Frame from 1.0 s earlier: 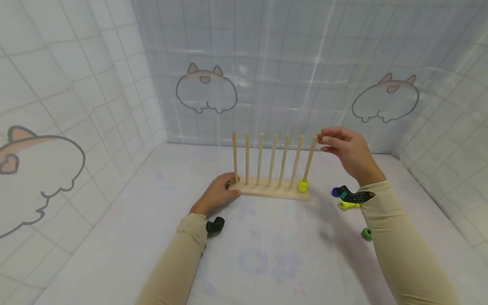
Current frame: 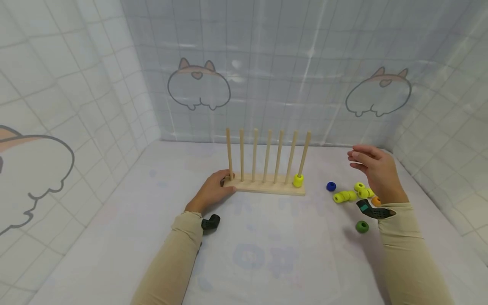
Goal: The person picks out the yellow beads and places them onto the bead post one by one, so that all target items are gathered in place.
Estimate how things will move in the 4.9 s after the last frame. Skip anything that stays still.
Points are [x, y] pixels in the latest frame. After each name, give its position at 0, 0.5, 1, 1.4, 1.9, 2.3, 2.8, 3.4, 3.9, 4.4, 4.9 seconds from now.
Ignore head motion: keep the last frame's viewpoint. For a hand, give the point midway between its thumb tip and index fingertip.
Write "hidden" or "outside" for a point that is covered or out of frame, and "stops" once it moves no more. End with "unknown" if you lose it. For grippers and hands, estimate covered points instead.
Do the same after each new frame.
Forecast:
right hand: [347, 151] [366, 155] [375, 166] [375, 174] [373, 182] [368, 186] [366, 190] stops

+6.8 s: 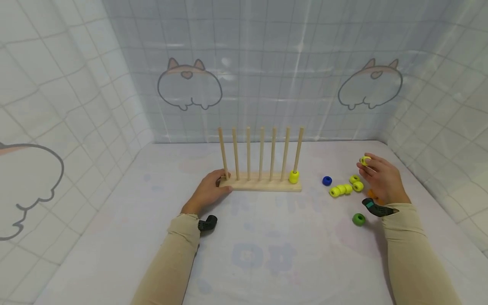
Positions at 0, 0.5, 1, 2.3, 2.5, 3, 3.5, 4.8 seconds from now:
yellow bead: [365, 161] [355, 156] [347, 155] [327, 144] [322, 139] [318, 127] [312, 122] [305, 124]
right hand: [361, 157] [351, 152] [342, 152] [319, 141] [315, 137] [309, 126] [305, 120] [297, 122]

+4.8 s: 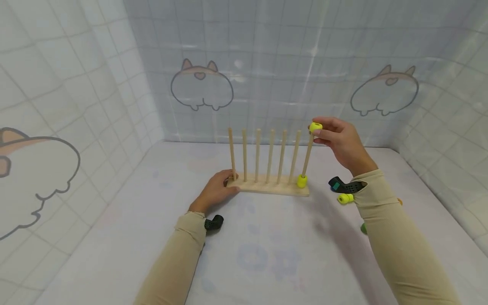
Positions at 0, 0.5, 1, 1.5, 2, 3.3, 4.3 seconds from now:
yellow bead: [316, 128] [315, 127] [314, 128] [314, 129] [314, 130] [312, 134] [303, 174]
right hand: [307, 126] [307, 125] [305, 127] [306, 128] [305, 129] [304, 132] [317, 135]

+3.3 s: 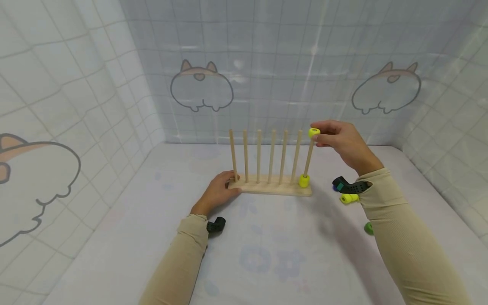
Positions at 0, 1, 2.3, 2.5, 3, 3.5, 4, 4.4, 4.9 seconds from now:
yellow bead: [314, 133] [305, 174] stops
right hand: [306, 132] [320, 134] [363, 162] [367, 165] [375, 170] [377, 177] [374, 182] [370, 185] [369, 188]

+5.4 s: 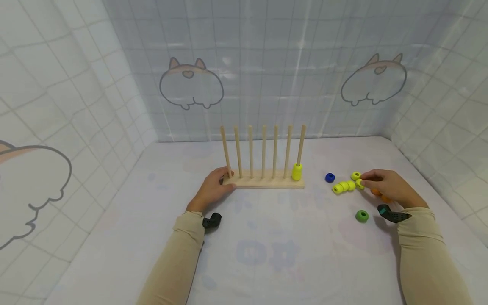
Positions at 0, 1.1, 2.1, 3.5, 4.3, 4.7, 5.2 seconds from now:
yellow bead: [360, 183] [366, 175] [365, 166] [350, 159] [336, 146] [335, 138] [330, 133]
right hand: [356, 181] [363, 173] [361, 164] [345, 155] [333, 142] [331, 134] [324, 130]

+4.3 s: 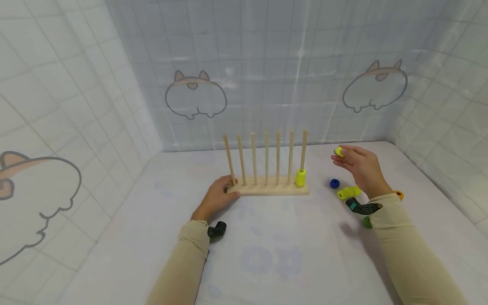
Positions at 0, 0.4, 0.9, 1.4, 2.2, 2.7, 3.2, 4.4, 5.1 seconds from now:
yellow bead: [339, 152] [337, 143] [332, 138] [326, 134] [318, 126] [310, 124] [309, 125] [307, 127] [306, 128]
right hand: [335, 148] [332, 139] [326, 135] [322, 131] [313, 123] [306, 122] [304, 122] [301, 125] [301, 126]

